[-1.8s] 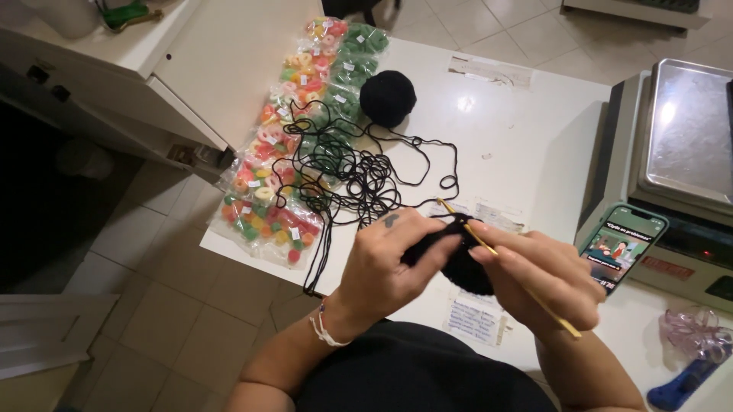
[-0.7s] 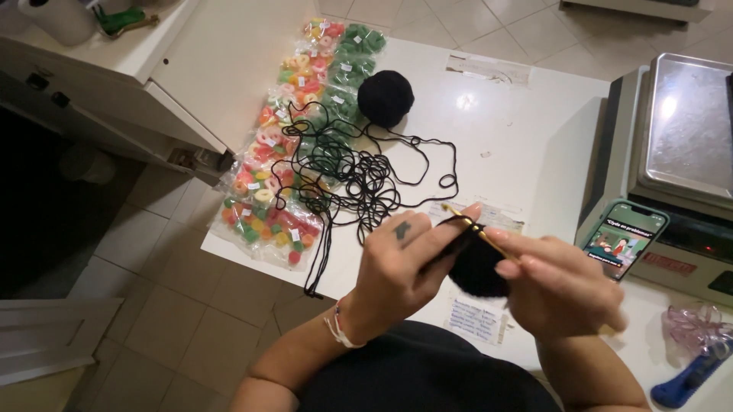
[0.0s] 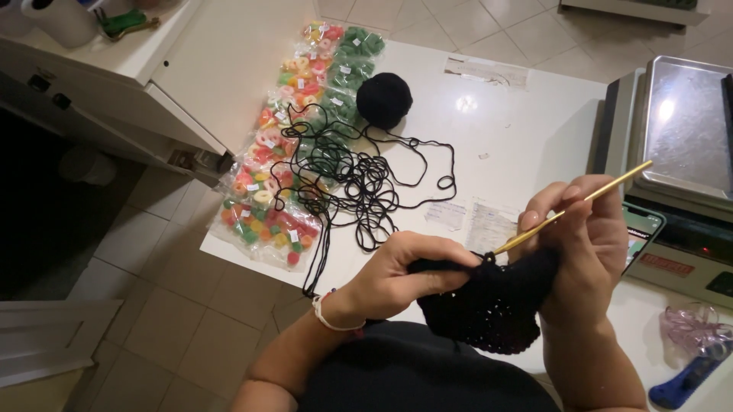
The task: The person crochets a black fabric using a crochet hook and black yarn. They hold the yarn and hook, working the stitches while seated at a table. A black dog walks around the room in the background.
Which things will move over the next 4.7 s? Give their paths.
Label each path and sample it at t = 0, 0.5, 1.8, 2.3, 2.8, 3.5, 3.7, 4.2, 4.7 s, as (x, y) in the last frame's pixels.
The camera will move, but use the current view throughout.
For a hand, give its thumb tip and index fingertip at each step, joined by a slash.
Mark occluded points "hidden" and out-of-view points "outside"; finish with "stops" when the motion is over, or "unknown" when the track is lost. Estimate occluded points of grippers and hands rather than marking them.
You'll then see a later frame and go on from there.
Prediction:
gold crochet hook: (569, 209) (563, 220) (549, 232) (526, 268) (564, 214) (554, 197) (565, 204) (561, 282) (572, 258)
black crocheted fabric: (483, 300) (482, 283) (487, 277) (473, 262) (486, 282) (490, 275) (482, 269) (469, 260) (475, 273)
left hand: (463, 279)/(477, 267) (460, 253)/(458, 238) (462, 243)/(468, 222) (461, 234)/(468, 208) (469, 267)/(475, 249) (463, 248)/(468, 236) (463, 242)/(459, 226) (459, 240)/(451, 225) (458, 252)/(465, 244)
right hand: (578, 203)/(568, 201) (556, 218)/(566, 216) (536, 227)/(562, 228) (496, 263)/(522, 260) (559, 214)/(575, 198) (562, 185)/(559, 191) (560, 201)/(569, 201) (522, 260)/(538, 264) (543, 250)/(572, 247)

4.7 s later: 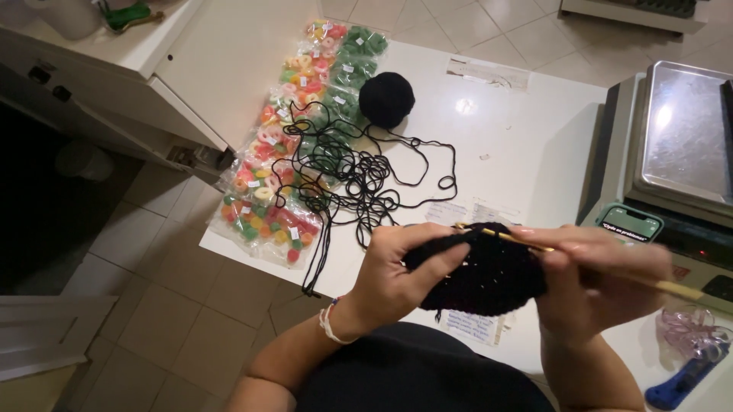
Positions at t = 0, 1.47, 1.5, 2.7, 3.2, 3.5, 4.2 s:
gold crochet hook: (576, 259) (565, 251) (564, 254) (566, 231) (581, 247) (605, 304) (584, 287)
black crocheted fabric: (479, 272) (496, 288) (495, 285) (494, 332) (503, 314) (495, 308) (494, 292)
left hand: (462, 251)/(469, 244) (473, 262)/(475, 240) (472, 259)/(473, 239) (467, 315)/(477, 305) (453, 263)/(425, 292) (457, 259)/(439, 289) (472, 269)/(471, 267)
right hand: (547, 251)/(576, 247) (548, 252)/(566, 247) (548, 252)/(565, 248) (580, 227)/(568, 224) (578, 244)/(588, 245) (568, 288)/(584, 289) (549, 285)/(572, 281)

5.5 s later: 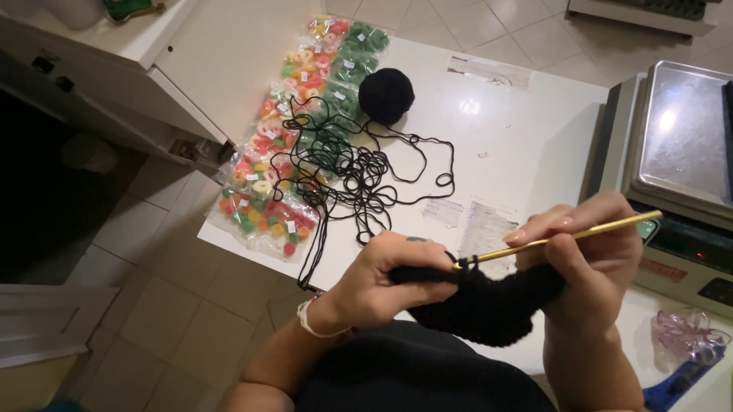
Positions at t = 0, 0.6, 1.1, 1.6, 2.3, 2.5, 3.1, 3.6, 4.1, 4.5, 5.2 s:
gold crochet hook: (558, 239) (527, 225) (496, 236) (454, 213) (488, 328) (456, 263) (441, 186) (433, 184) (447, 213) (478, 271) (493, 298)
black crocheted fabric: (481, 303) (479, 298) (444, 272) (418, 253) (427, 316) (403, 284) (401, 236) (414, 249) (389, 259) (385, 285) (397, 283)
left hand: (453, 289)/(457, 284) (459, 270)/(455, 274) (427, 228)/(435, 246) (414, 211)/(415, 228) (434, 296)/(440, 289) (405, 244)/(402, 249) (387, 179)/(391, 200) (374, 180)/(377, 205) (391, 203)/(392, 227) (416, 251)/(400, 272) (399, 238)/(401, 252)
right hand: (558, 238)/(563, 234) (537, 216)/(536, 225) (482, 237)/(468, 226) (556, 293)/(594, 274) (429, 297)/(433, 284) (427, 294)/(451, 303) (440, 242)/(453, 226) (454, 277)/(498, 254) (431, 278)/(457, 237) (449, 258)/(439, 235) (446, 262)/(475, 282)

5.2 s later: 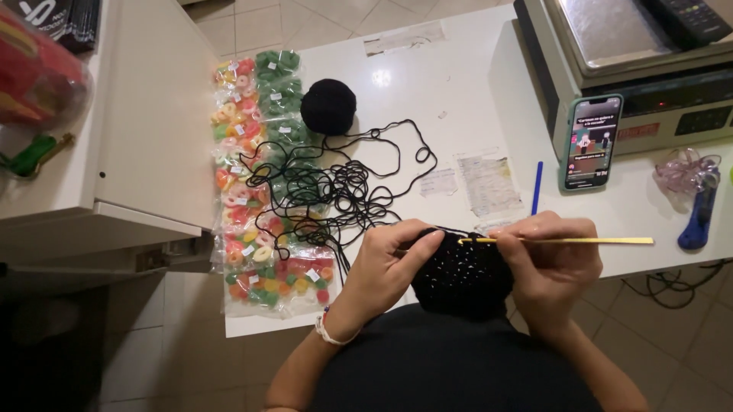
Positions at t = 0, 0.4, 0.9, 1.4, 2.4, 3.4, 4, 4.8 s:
gold crochet hook: (555, 240) (521, 283) (542, 249) (526, 229) (546, 207) (500, 290) (540, 226) (530, 251)
black crocheted fabric: (462, 275) (451, 265) (466, 282) (479, 277) (481, 291) (459, 246) (481, 272) (483, 279)
left hand: (439, 234)/(445, 245) (440, 240)/(446, 235) (451, 255)/(461, 251) (446, 251)/(451, 238) (450, 274)/(468, 266) (430, 242)/(445, 232) (437, 243)/(450, 241) (457, 260)/(464, 252)
right hand: (494, 232)/(529, 234) (459, 245)/(475, 262) (505, 245)/(519, 241) (505, 224)/(523, 227) (535, 209)/(535, 204) (461, 262)/(481, 266) (519, 222)/(533, 223) (488, 249)/(517, 249)

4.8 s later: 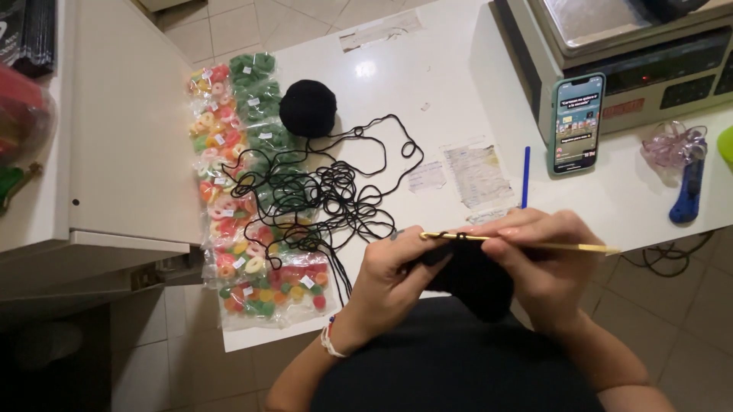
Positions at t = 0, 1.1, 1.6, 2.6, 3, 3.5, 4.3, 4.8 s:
gold crochet hook: (519, 243) (532, 217) (488, 269) (522, 296) (524, 248) (523, 202) (536, 220) (540, 289)
black crocheted fabric: (473, 275) (469, 268) (462, 242) (466, 254) (477, 275) (483, 285) (484, 272) (470, 257)
left hand: (446, 257)/(453, 248) (421, 238)/(426, 250) (444, 252)/(442, 231) (441, 232)/(437, 227) (441, 256)/(450, 243) (440, 258)/(453, 257) (450, 252)/(451, 241) (446, 248)/(444, 234)
right hand: (476, 244)/(505, 242) (508, 213)/(517, 213) (451, 256)/(462, 253) (481, 278)/(497, 281) (495, 254)/(517, 245) (521, 198)/(520, 196) (523, 217)/(536, 219) (498, 274)/(523, 275)

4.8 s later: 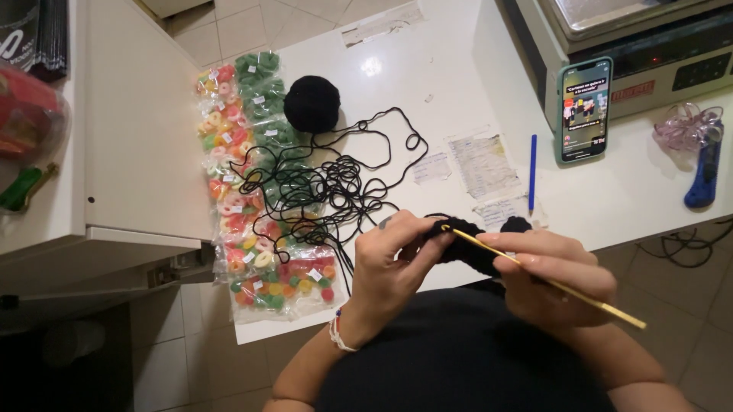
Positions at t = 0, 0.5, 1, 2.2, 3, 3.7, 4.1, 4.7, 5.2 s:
gold crochet hook: (543, 276) (498, 268) (553, 221) (547, 204) (535, 205) (561, 267) (544, 286) (558, 221) (526, 207)
black crocheted fabric: (472, 246) (475, 236) (498, 272) (504, 286) (510, 279) (491, 252) (484, 243) (496, 262) (493, 263)
left hand: (448, 238)/(445, 224) (462, 240)/(456, 236) (453, 245)/(455, 234) (461, 289)/(470, 276) (464, 262)/(468, 251) (455, 238)/(460, 218) (452, 229)/(457, 200) (450, 238)/(456, 229) (453, 250)/(460, 233)
right hand: (500, 262)/(525, 262) (468, 257)/(475, 258) (526, 219)/(547, 217) (538, 211)/(548, 190) (534, 200)/(541, 205) (517, 254)/(540, 253) (503, 270)/(527, 275) (538, 215)/(566, 212) (511, 205)/(532, 205)

